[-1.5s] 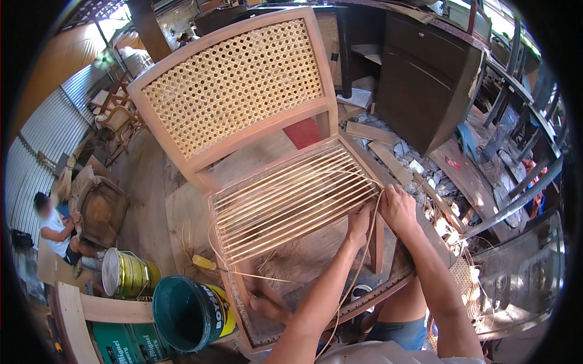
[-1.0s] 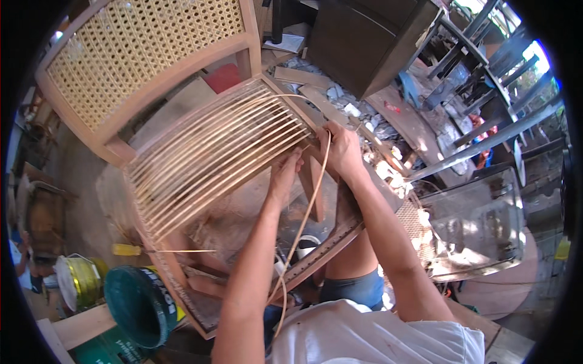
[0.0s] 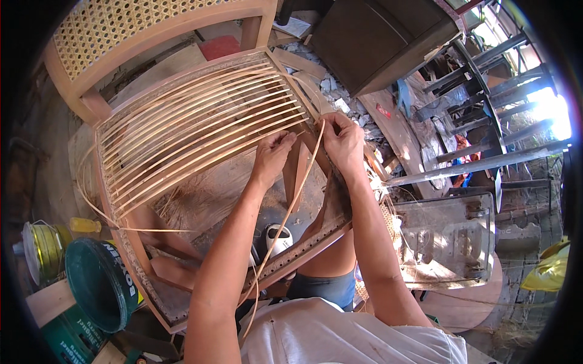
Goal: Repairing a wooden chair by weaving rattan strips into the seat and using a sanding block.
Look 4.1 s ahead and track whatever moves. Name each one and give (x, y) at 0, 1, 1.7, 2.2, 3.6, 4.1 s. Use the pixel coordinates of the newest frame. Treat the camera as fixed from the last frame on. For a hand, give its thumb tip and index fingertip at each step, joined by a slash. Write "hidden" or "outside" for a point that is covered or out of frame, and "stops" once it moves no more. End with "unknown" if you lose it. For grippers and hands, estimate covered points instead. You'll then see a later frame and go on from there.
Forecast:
long loose rattan strip: (312, 159) (279, 137) (291, 148) (310, 157) (316, 161) (329, 158)
left hand: (294, 135)/(298, 141) (314, 100)/(306, 92) (297, 132)/(292, 122) (298, 130)/(299, 144) (288, 135)/(292, 141) (297, 137)/(299, 138)
right hand: (324, 120)/(323, 122) (315, 116)/(312, 115) (315, 119)/(321, 121) (319, 119)/(326, 122) (319, 120)/(327, 123) (324, 113)/(331, 122)

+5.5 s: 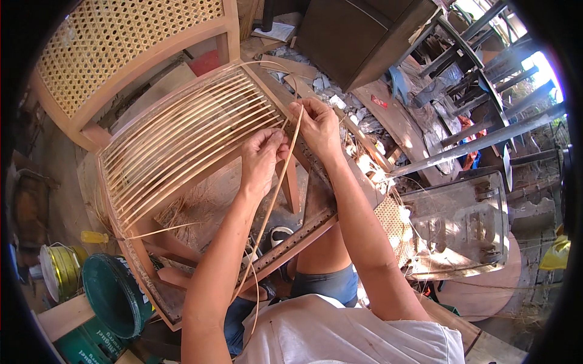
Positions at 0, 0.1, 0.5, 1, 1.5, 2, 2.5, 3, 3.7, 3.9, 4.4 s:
long loose rattan strip: (291, 150) (289, 152) (276, 155) (280, 156) (287, 151) (302, 149) (317, 150) stops
left hand: (281, 131)/(286, 133) (282, 133)/(286, 134) (282, 135)/(287, 140) (284, 128)/(288, 137) (285, 144)/(287, 149) (285, 150)/(287, 150) (281, 143)/(281, 138) (283, 135)/(284, 136) stops
right hand: (291, 107)/(294, 110) (293, 108)/(299, 116) (290, 131)/(292, 130) (287, 130)/(288, 126) (291, 121)/(294, 119) (299, 118)/(304, 122) (296, 119)/(300, 118) (295, 121)/(301, 120) stops

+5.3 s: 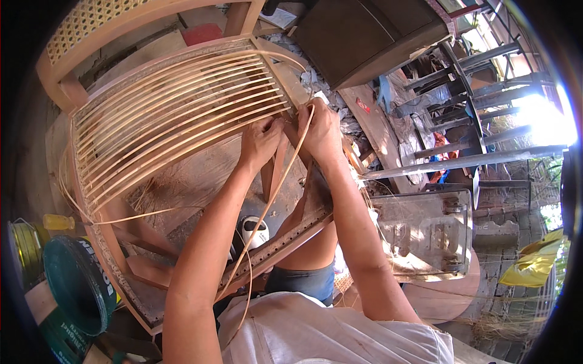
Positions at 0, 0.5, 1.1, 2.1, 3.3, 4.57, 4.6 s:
long loose rattan strip: (300, 146) (298, 146) (290, 147) (284, 148) (288, 147) (307, 151) (307, 152)
left hand: (280, 119)/(279, 126) (279, 118)/(283, 127) (278, 120)/(281, 127) (270, 126)/(269, 137) (279, 123)/(284, 127) (285, 122)/(291, 125) (285, 122)/(291, 125)

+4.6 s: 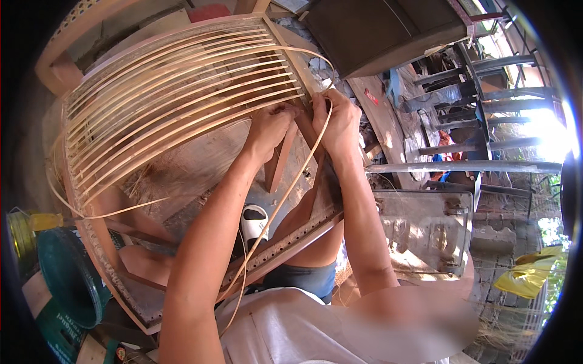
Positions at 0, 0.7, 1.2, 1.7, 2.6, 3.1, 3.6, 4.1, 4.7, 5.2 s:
long loose rattan strip: (318, 143) (325, 130) (328, 131) (292, 132) (295, 129) (285, 129) (293, 131) (315, 132) (315, 128) (278, 145)
left hand: (295, 109)/(301, 113) (297, 110)/(300, 112) (294, 109)/(295, 109) (287, 109)/(288, 109) (290, 108)/(290, 110) (289, 114)/(294, 112) (281, 109)/(285, 112) (291, 109)/(296, 115) (306, 97)/(304, 86) (285, 147)/(284, 142)
right hand: (318, 96)/(318, 98) (323, 91)/(323, 98) (328, 91)/(318, 99) (316, 102)/(316, 100) (314, 100)/(318, 100) (309, 103)/(312, 99) (315, 100)/(318, 98) (333, 85)/(333, 86) (332, 90)/(333, 91) (373, 181)/(374, 170)

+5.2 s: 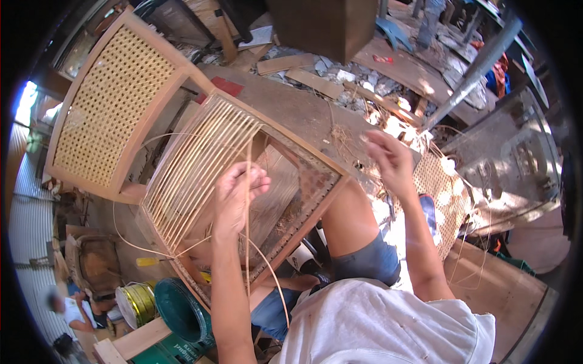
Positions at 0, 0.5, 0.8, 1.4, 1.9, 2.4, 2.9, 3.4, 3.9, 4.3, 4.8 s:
long loose rattan strip: (249, 173) (178, 254) (200, 222) (297, 204) (283, 225) (266, 211) (272, 212) (274, 188) (284, 197) (273, 180) (297, 139)
yellow-handled snips: hidden (389, 243) (390, 240) (395, 223) (340, 231) (333, 240) (335, 234) (356, 221) (360, 226) hidden hidden
left hand: (253, 171)/(255, 168) (149, 221)/(152, 206) (223, 240)/(208, 218) (321, 215)/(322, 215) (297, 232)/(302, 235) (284, 212)/(288, 215) (294, 213)/(296, 216) (319, 205)/(323, 209) (319, 208)/(325, 213) (316, 196)/(320, 196) (321, 174)/(323, 170)
right hand: (370, 147)/(367, 135) (398, 245)/(398, 245) (383, 230)/(384, 224) (379, 232)/(379, 223) (326, 247)/(320, 235) (330, 258)/(324, 238) (330, 254)/(322, 234) (351, 247)/(340, 226) (357, 247)/(349, 234) (401, 220)/(406, 215) (389, 168)/(385, 158)

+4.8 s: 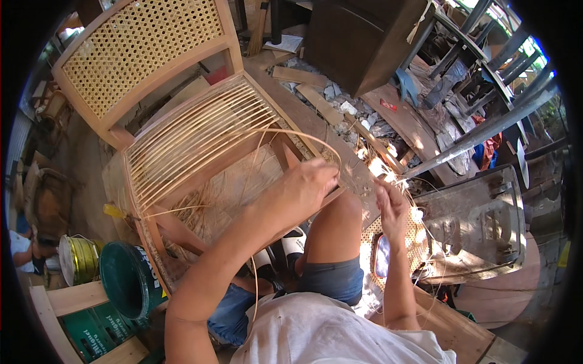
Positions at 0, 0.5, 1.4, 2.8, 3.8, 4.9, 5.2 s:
long loose rattan strip: (319, 141) (245, 67) (233, 34) (216, 209) (265, 101) (283, 96) (277, 98)
left hand: (330, 177)/(330, 175) (244, 191)/(241, 186) (296, 121)/(293, 122) unknown
right hand: (375, 195)/(373, 187) (268, 103)/(268, 98) (262, 80)/(254, 73) (303, 119)/(298, 116) (285, 112)/(286, 109) (294, 118)/(298, 116) (290, 116)/(293, 114)

